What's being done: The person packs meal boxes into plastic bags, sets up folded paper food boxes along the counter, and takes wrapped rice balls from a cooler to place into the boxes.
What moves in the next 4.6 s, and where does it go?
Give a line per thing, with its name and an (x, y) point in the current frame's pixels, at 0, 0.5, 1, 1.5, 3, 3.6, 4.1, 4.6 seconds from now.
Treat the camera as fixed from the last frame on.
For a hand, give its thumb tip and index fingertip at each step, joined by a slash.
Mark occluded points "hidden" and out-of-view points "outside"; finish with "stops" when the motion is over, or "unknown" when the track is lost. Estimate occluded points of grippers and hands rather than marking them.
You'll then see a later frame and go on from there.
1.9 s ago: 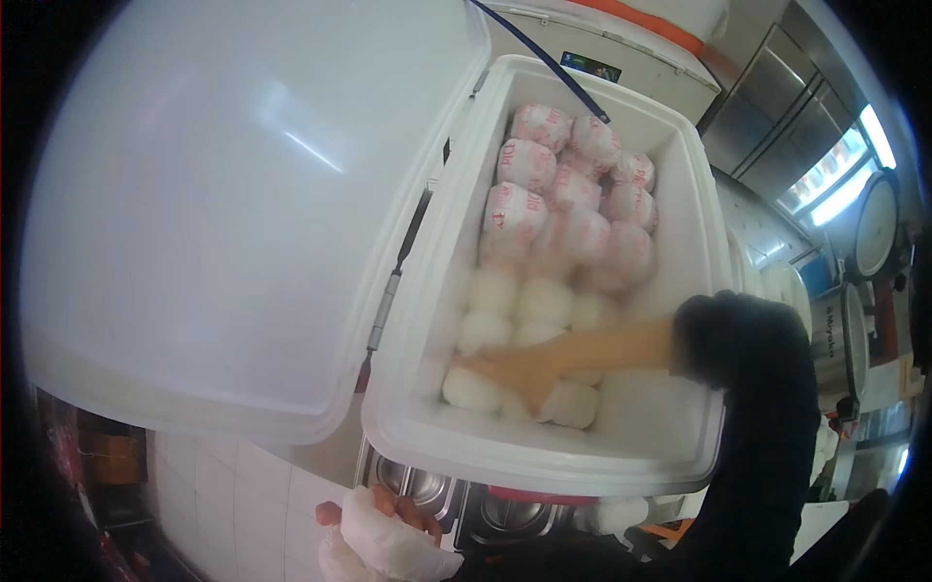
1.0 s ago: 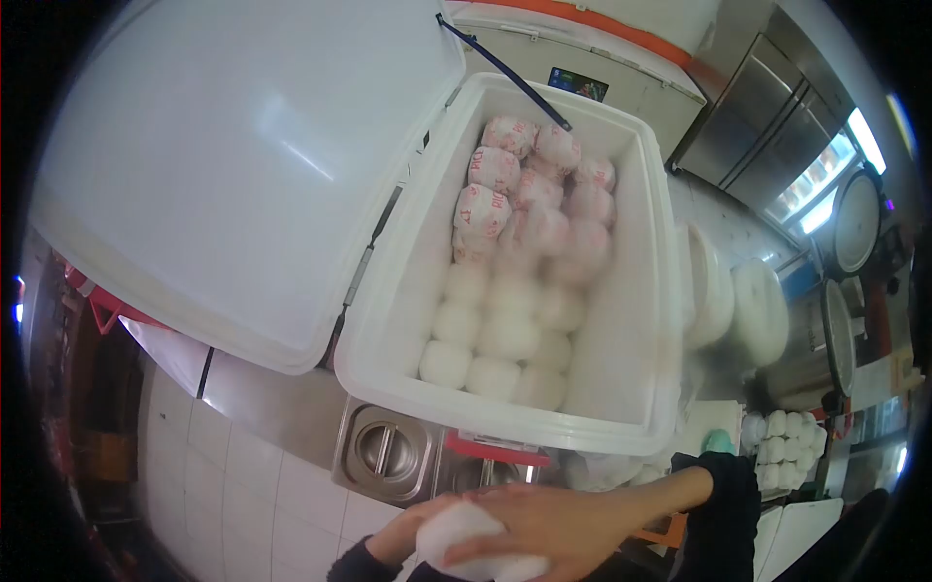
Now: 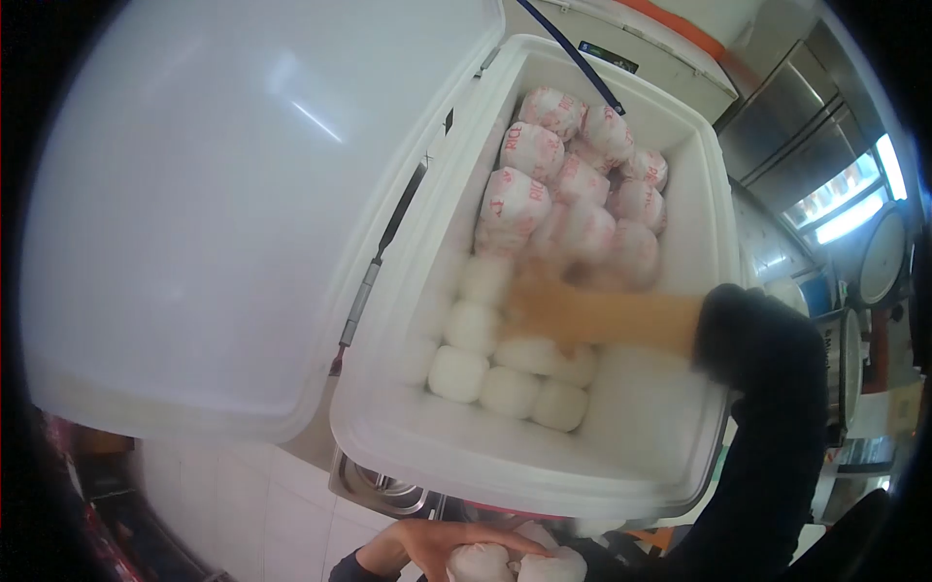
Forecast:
armful of white wrapped rice balls: (514, 562) outside outside outside (556, 553) (549, 555) (545, 554) (541, 553)
cluster of white wrapped rice balls: hidden hidden hidden hidden (491, 357) (489, 368) (476, 369) (484, 380)
white wrapped rice ball: (479, 563) outside hidden hidden hidden hidden hidden hidden
white wrapped rice ball: (530, 335) (532, 330) outside outside (543, 555) stops
left hand: outside/(540, 559) outside outside/(548, 568) outside/(564, 576) (508, 559)/(541, 525) (499, 552)/(533, 523) unknown
right hand: (554, 348)/(497, 325) (542, 356)/(510, 306) outside/(589, 526) outside (558, 337)/(541, 327) (534, 421)/(482, 399) (484, 389)/(448, 351) (491, 401)/(454, 351)

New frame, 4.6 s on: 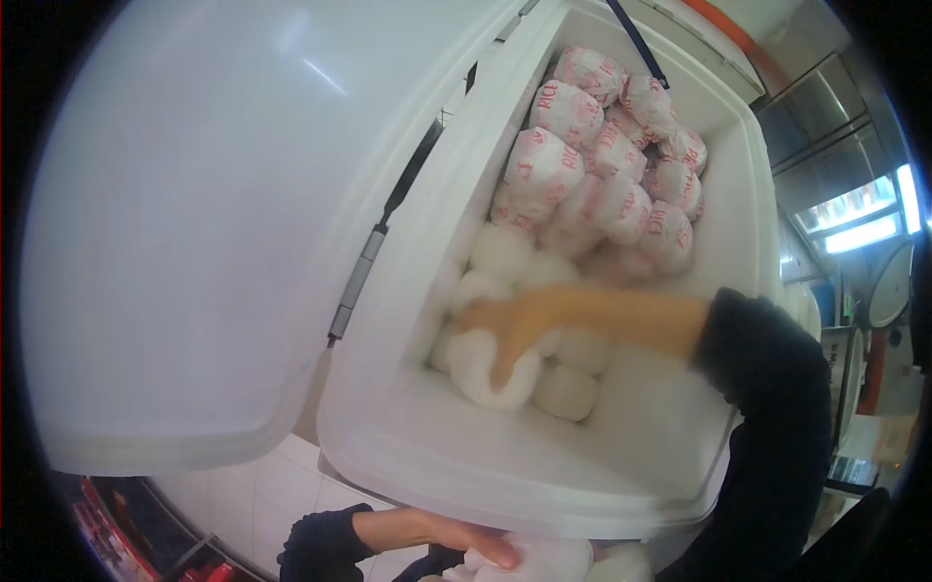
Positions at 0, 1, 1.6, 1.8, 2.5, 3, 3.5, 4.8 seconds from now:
armful of white wrapped rice balls: (546, 562) (540, 564) (535, 562) (535, 561) (532, 560) (527, 559) (524, 561) (526, 572)
white wrapped rice ball: (546, 559) (543, 559) (535, 557) (535, 557) (532, 557) (529, 557) (525, 559) (520, 569)
right hand: (502, 390)/(461, 328) (511, 371)/(476, 309) (496, 374)/(459, 326) (490, 382)/(453, 330) (487, 384)/(466, 343) (511, 373)/(454, 338) (542, 411)/(469, 367) (514, 378)/(452, 362)

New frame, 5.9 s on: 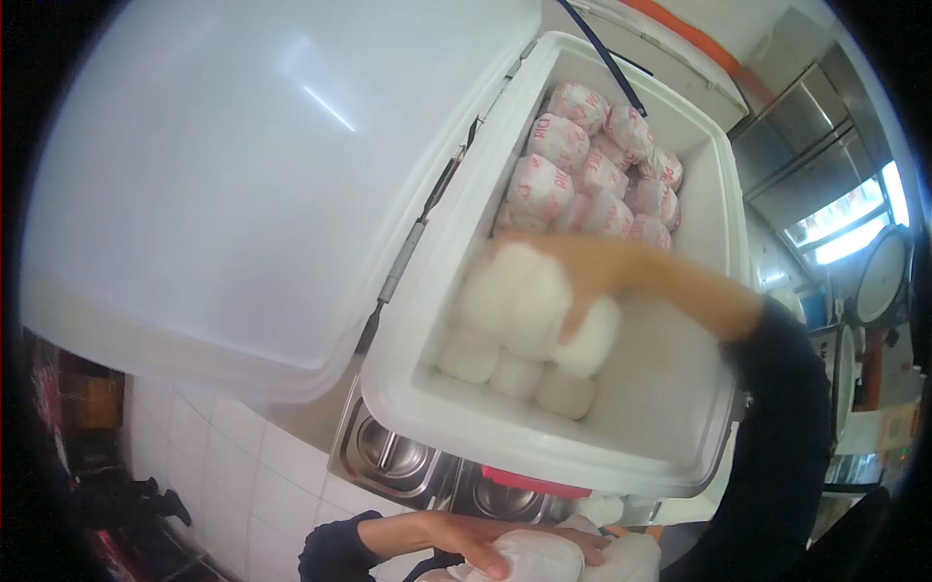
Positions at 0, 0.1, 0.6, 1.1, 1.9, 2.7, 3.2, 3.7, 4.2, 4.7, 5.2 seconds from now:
armful of white wrapped rice balls: (545, 559) (545, 567) outside outside hidden hidden hidden hidden hidden hidden hidden
cluster of white wrapped rice balls: (532, 303) (556, 298) outside outside (127, 563) hidden hidden hidden hidden hidden hidden
white wrapped rice ball: (539, 557) (539, 567) outside outside hidden hidden hidden hidden hidden hidden hidden
left hand: (498, 576)/(588, 562) outside/(589, 569) outside outside unknown
right hand: (567, 343)/(494, 260) (610, 363)/(532, 262) outside/(613, 556) outside (128, 555)/(129, 548) unknown

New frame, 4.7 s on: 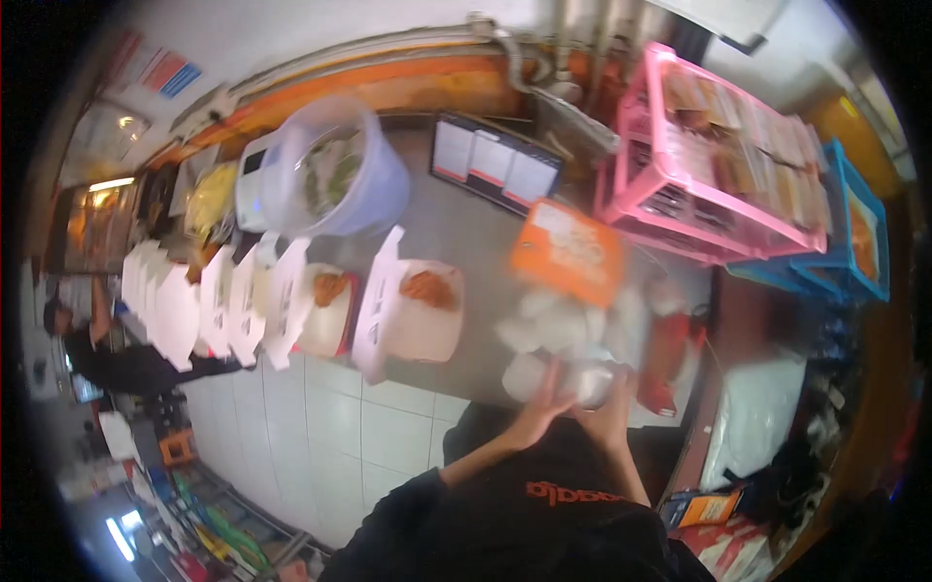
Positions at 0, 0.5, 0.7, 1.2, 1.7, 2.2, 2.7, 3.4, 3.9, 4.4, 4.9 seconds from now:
white wrapped rice ball: (582, 383) (441, 344) (425, 330) (422, 323) (422, 323) (422, 323) (422, 323) (422, 323) hidden hidden hidden
white wrapped rice ball: (524, 377) (524, 377) (524, 377) (553, 379) (388, 410) (332, 324) (327, 320) (327, 320) (327, 320) hidden hidden
white wrapped rice ball: hidden hidden hidden hidden hidden hidden hidden (530, 339) (215, 331) (233, 329) (233, 329)
white wrapped rice ball: hidden hidden hidden hidden hidden hidden hidden (513, 352) (332, 421) (262, 424) (176, 351)
white wrapped rice ball: hidden hidden hidden hidden (517, 386) (506, 403) (445, 391) (498, 365) (334, 450) (265, 446) (222, 420)
left hand: (564, 393)/(553, 358) (444, 357)/(423, 327) (423, 341)/(423, 317) (549, 398)/(536, 359) (380, 414)/(361, 407) (327, 313)/(312, 322) (468, 414)/(437, 373) (508, 374)/(521, 347) (346, 459)/(333, 431) (275, 455)/(263, 426) (230, 421)/(214, 414)
right hand: (575, 404)/(611, 358) (548, 381)/(567, 335) (603, 353)/(628, 325) (573, 389)/(570, 367) (525, 399)/(503, 374) (495, 415)/(503, 381) (456, 405)/(463, 367) (559, 353)/(542, 311) (211, 359)/(217, 319) (259, 348)/(254, 328) (181, 364)/(176, 337)

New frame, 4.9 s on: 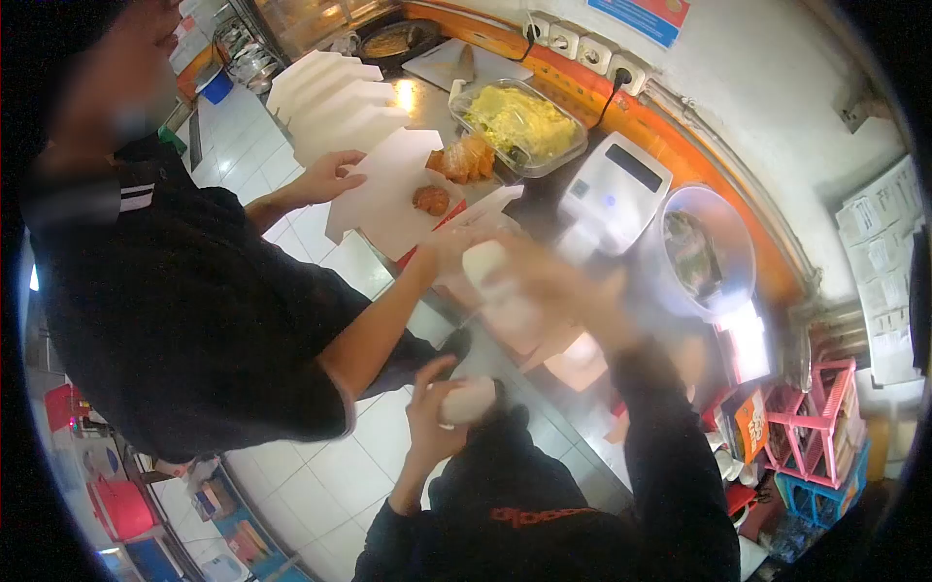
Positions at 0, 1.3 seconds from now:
white wrapped rice ball: (486, 265) (457, 259)
white wrapped rice ball: (467, 400) (480, 421)
left hand: (475, 408)/(464, 387) (488, 434)/(482, 407)
right hand: (502, 297)/(485, 242) (475, 265)/(464, 238)

